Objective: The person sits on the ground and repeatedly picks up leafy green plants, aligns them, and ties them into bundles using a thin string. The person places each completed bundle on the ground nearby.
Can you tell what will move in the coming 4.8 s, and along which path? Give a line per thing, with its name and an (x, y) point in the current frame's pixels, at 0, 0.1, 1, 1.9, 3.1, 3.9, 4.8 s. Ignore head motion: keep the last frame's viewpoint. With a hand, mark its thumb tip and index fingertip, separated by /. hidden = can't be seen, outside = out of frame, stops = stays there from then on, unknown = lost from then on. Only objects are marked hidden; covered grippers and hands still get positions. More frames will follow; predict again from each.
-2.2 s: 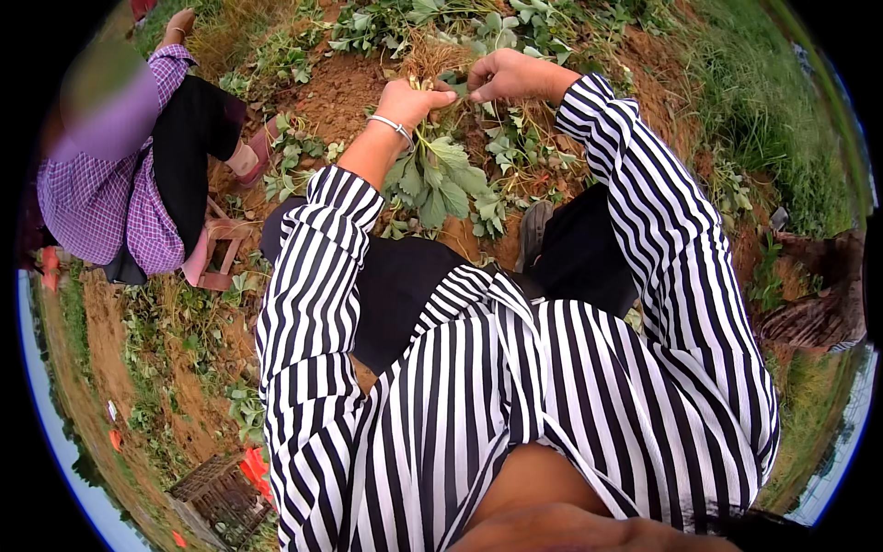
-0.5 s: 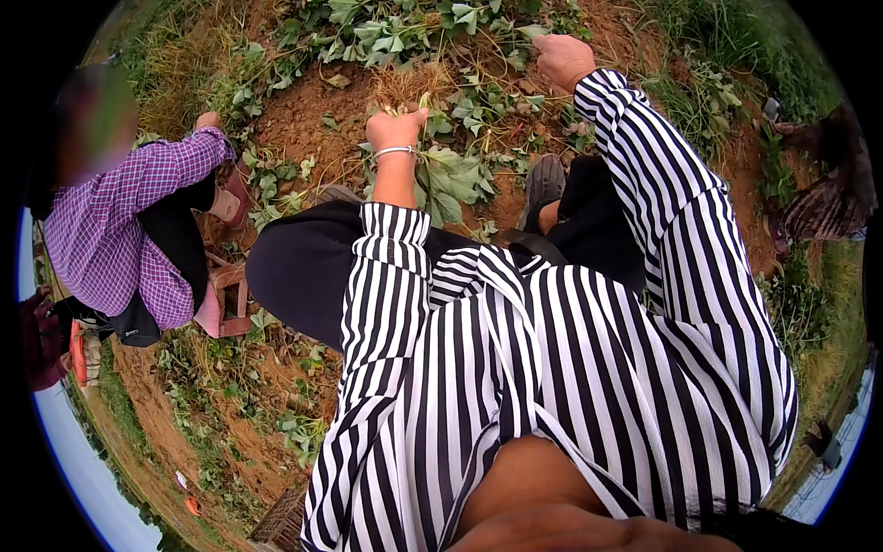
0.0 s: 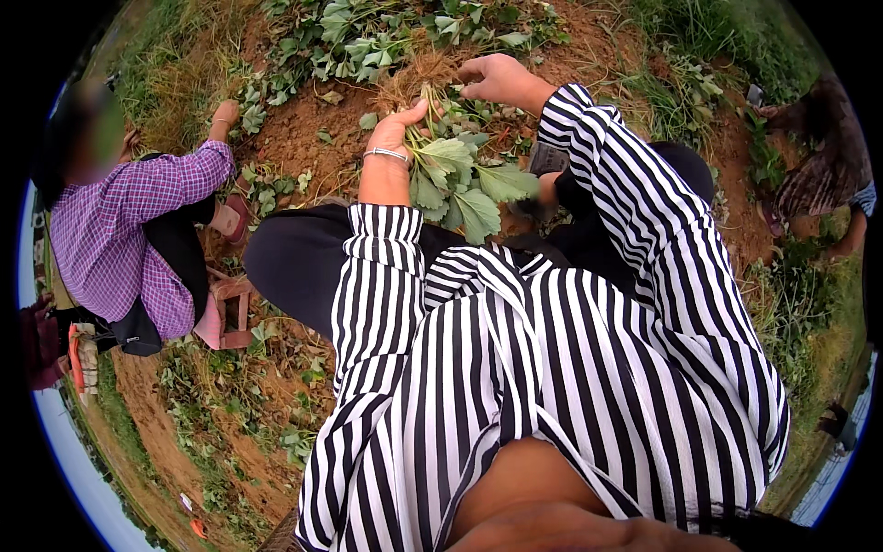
bundle of leafy seedlings with roots: (439, 149) (440, 149) (438, 165) (439, 163) (414, 180) (446, 170) (436, 151)
left hand: (424, 100)/(431, 98) (428, 100)/(436, 97) (430, 123)/(429, 123) (436, 119)/(421, 120) (402, 138)/(399, 144) (425, 124)/(429, 127) (441, 124)/(425, 111)
right hand: (466, 92)/(460, 75) (454, 96)/(449, 87) (446, 119)/(446, 117) (452, 113)/(455, 112) (474, 79)/(475, 85) (449, 93)/(446, 96) (451, 122)/(449, 97)

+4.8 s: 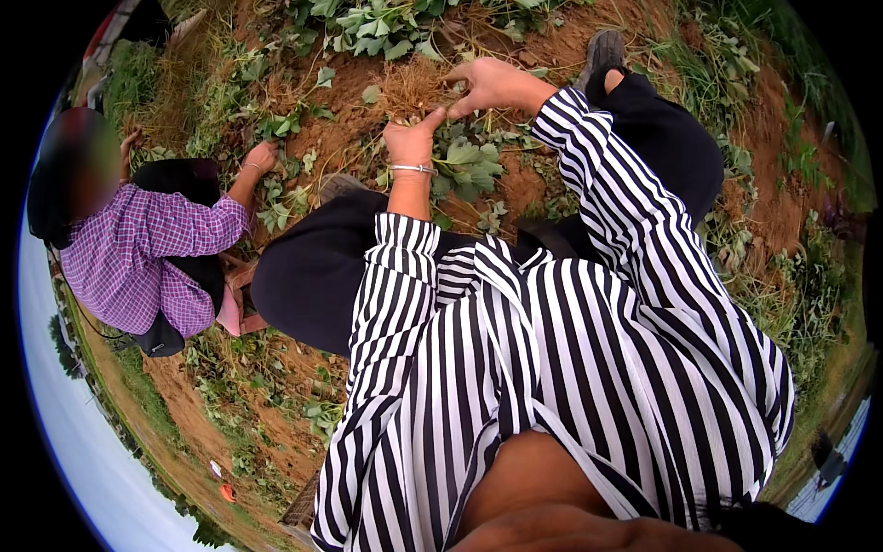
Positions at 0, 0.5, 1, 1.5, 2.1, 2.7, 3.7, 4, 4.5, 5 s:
bundle of leafy seedlings with roots: (439, 138) (449, 144) (458, 146) (456, 146) (434, 135) (455, 137) (459, 140) (460, 137) (369, 96) (284, 123)
left hand: (442, 109)/(423, 95) (427, 104)/(414, 100) (433, 103)/(428, 100) (429, 99)/(431, 98) (418, 98)/(409, 96) (450, 100)/(439, 91) (444, 99)/(445, 96) (452, 102)/(442, 95) (331, 57)/(332, 55) (250, 87)/(244, 82)
right hand: (453, 106)/(450, 75) (532, 43)/(528, 51) (456, 85)/(465, 89) (526, 75)/(525, 70) (472, 86)/(472, 81) (471, 91)/(469, 92) (459, 99)/(459, 98) (464, 105)/(470, 99) (549, 154)/(551, 148) (493, 120)/(498, 114)

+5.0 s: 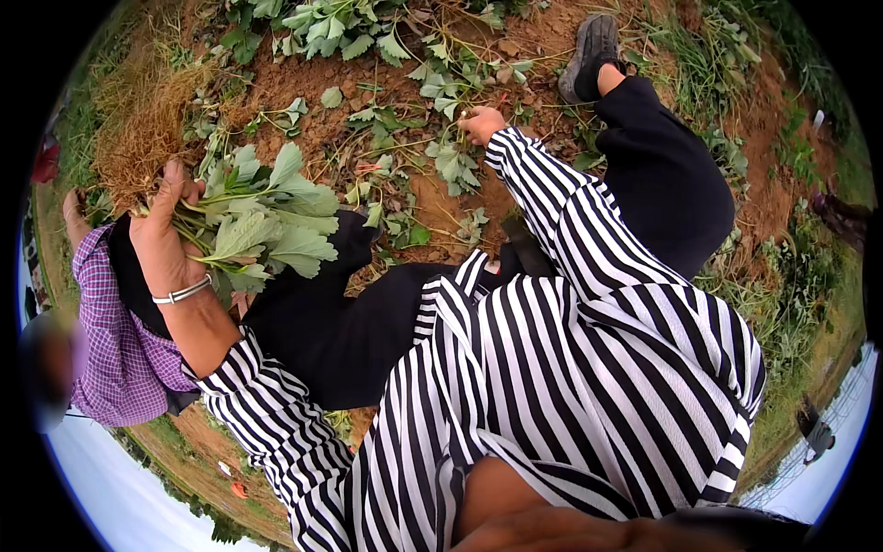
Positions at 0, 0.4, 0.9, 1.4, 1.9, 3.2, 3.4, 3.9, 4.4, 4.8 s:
bundle of leafy seedlings with roots: (221, 200) (217, 191) (225, 195) (275, 199) (345, 169) (357, 162) (311, 172) (256, 203) (249, 195) (258, 198)
seedling with long runner: (444, 86) (444, 86) (444, 86) (472, 76) (462, 90) (457, 150) outside hidden hidden hidden
left hand: (174, 171)/(169, 159) (190, 157)/(175, 143) (204, 153)/(189, 139) (271, 152)/(261, 126) (357, 122)/(348, 93) (379, 121)/(371, 90) (306, 114)/(304, 95) (230, 156)/(223, 142) (249, 165)/(238, 150) (245, 152)/(239, 139)
right hand: (459, 126)/(465, 116) (542, 171)/(540, 167) (520, 104)/(518, 99) (486, 56)/(480, 65) (423, 86)/(416, 97) (425, 117)/(413, 94) outside (692, 43)/(688, 39) (458, 57)/(466, 50) (456, 56)/(455, 57)

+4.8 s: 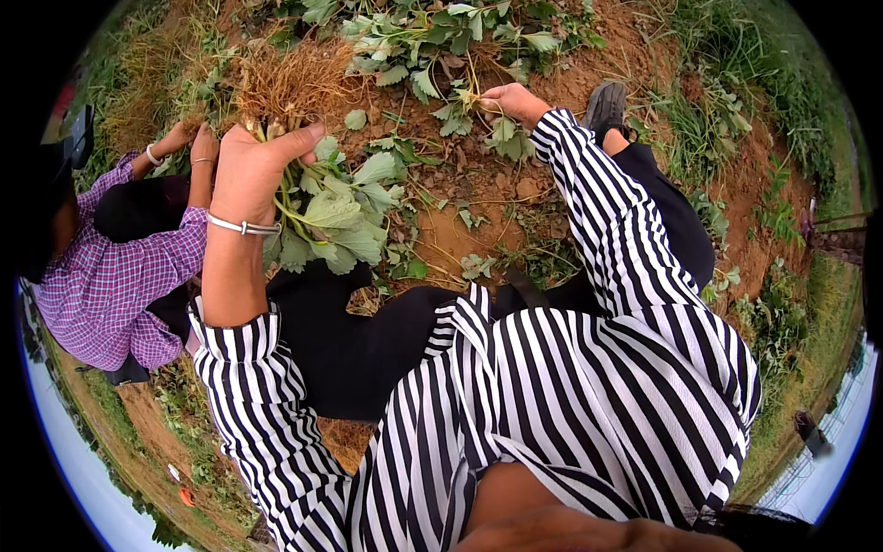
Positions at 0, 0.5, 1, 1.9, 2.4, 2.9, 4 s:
bundle of leafy seedlings with roots: (315, 172) (300, 199) (369, 214) (410, 259) (426, 269) (411, 252) (399, 226)
seedling with yellow stems: (476, 113) (421, 168) (444, 166) (441, 160) (441, 160) (455, 158) (463, 197)
left hand: (317, 127)/(312, 115) (306, 132)/(302, 137) (362, 147)/(362, 147) (394, 227)/(395, 223) (417, 243)/(418, 240) (410, 227)/(399, 230) (405, 197)/(392, 201)
right hand: (479, 102)/(477, 103) (450, 158)/(456, 171) (454, 155)/(436, 140) (473, 186)/(471, 188) (436, 209)/(438, 208) (496, 148)/(491, 143) (502, 155)/(500, 163)

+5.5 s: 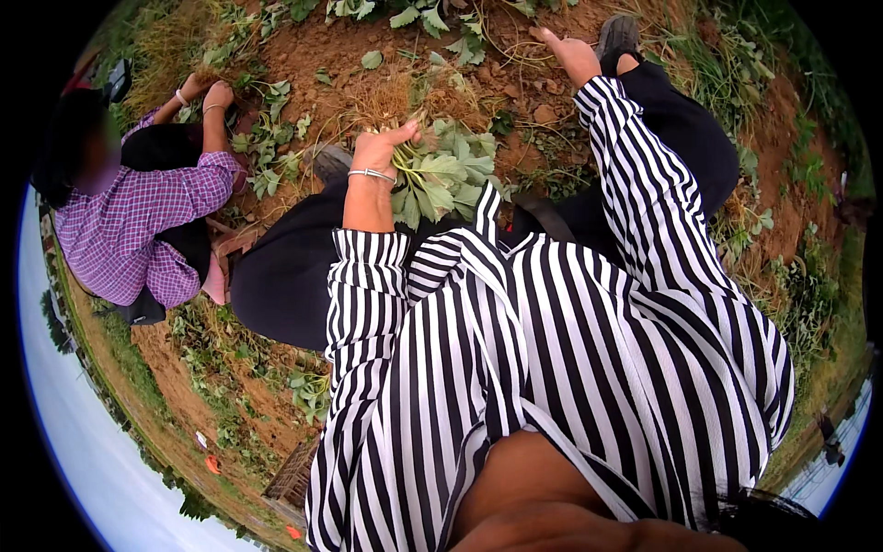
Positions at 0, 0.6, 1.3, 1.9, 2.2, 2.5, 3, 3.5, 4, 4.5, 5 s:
bundle of leafy seedlings with roots: (428, 155) (446, 145) (435, 124) (474, 83) (479, 104) (455, 119) (443, 125) (434, 131) (460, 140) (454, 137) (446, 140)
left hand: (413, 126)/(412, 123) (426, 109)/(433, 107) (420, 92)/(418, 89) (463, 49)/(457, 51) (487, 74)/(474, 63) (458, 91)/(446, 85) (453, 104)/(442, 83) (434, 96)/(425, 91) (441, 93)/(448, 92) (449, 94)/(448, 92) (440, 104)/(433, 99)
right hand: (547, 42)/(559, 51) (448, 110)/(439, 94) (549, 62)/(551, 46) (498, 59)/(508, 57) (501, 64)/(506, 58) (525, 57)/(534, 52) (476, 88)/(475, 72) (547, 83)/(565, 94) (465, 74)/(460, 70) (462, 90)/(465, 82) (451, 104)/(460, 99)

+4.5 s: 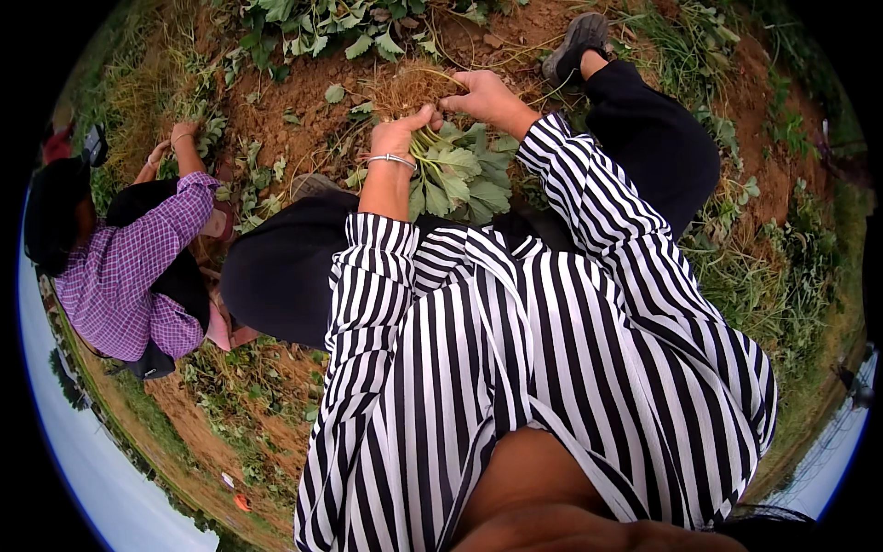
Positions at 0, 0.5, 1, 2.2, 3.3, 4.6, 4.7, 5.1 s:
bundle of leafy seedlings with roots: (441, 149) (434, 153) (356, 113) (366, 136) (421, 155) (417, 163) (418, 162) (413, 154)
small rooted plantlet: hidden hidden hidden hidden hidden (501, 116) (503, 108) (476, 89)
left hand: (430, 108)/(429, 105) (423, 119)/(416, 114) (340, 93)/(312, 95) (364, 112)/(350, 116) (408, 119)/(400, 112) (406, 134)/(400, 133) (403, 132)/(398, 132) (398, 123)/(390, 124)
right hand: (442, 101)/(445, 92) (434, 117)/(442, 111) (480, 141)/(484, 137) (461, 103)/(438, 103) (460, 64)/(466, 61) (517, 112)/(521, 104) (519, 103)/(523, 103) (483, 87)/(488, 81)

